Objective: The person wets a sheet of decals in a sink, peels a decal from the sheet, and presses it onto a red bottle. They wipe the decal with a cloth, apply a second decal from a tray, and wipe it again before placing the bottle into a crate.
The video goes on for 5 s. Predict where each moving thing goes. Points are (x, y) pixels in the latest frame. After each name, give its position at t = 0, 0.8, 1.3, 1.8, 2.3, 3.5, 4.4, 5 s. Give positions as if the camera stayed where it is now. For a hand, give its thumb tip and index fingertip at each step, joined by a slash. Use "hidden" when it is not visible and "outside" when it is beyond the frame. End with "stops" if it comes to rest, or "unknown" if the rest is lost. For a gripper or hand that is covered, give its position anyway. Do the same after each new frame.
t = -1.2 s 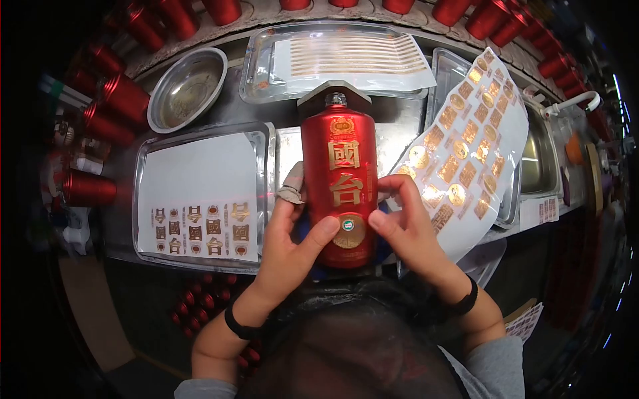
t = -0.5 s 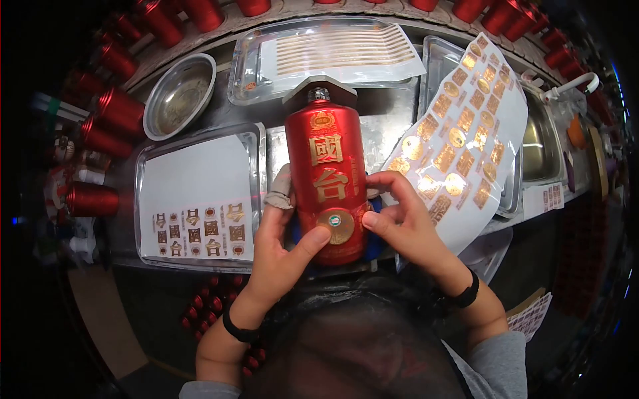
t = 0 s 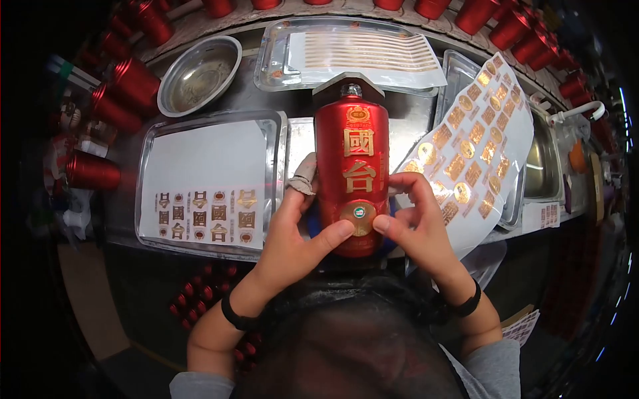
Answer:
small blue-grey squeegee card: hidden hidden hidden hidden (423, 210) (357, 270) (418, 255) (399, 257)
left hand: (350, 224)/(316, 157) (330, 231)/(311, 175) (340, 239)/(317, 176) (345, 243)/(320, 176) (352, 240)/(320, 172) (334, 242)/(313, 177) (333, 276)/(341, 244) (346, 272)/(356, 247)
right hand: (374, 223)/(388, 184) (390, 225)/(392, 200) (384, 234)/(392, 206) (378, 238)/(390, 209) (428, 205)/(431, 183) (379, 284)/(355, 277) (411, 245)/(421, 232) (400, 246)/(411, 230)

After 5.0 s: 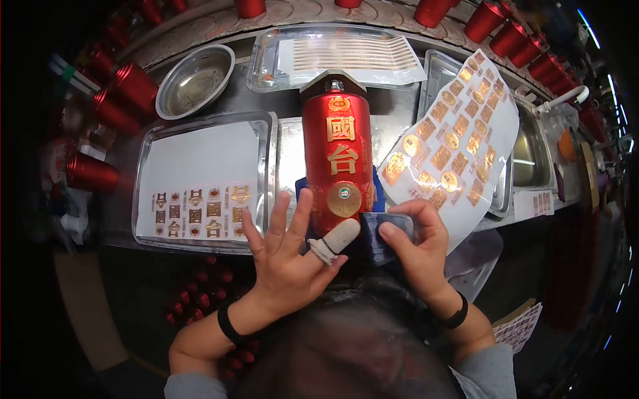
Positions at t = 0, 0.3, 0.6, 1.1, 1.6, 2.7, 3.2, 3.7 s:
small blue-grey squeegee card: (385, 236) (398, 239) (385, 232) (384, 234) (391, 202) (374, 289) (386, 218) hidden
left hand: (336, 257)/(343, 230) (320, 263)/(314, 228) (340, 243)/(327, 199) (355, 233)/(353, 191) (336, 239)/(324, 198) (349, 232)/(316, 153) (341, 197)/(298, 142) (339, 198)/(297, 142)
right hand: (386, 225)/(395, 209) (394, 228)/(404, 213) (383, 223)/(392, 207) (382, 227)/(393, 210) (383, 209)/(392, 192) (367, 290)/(347, 285) (368, 194)/(378, 197) (364, 195)/(379, 193)

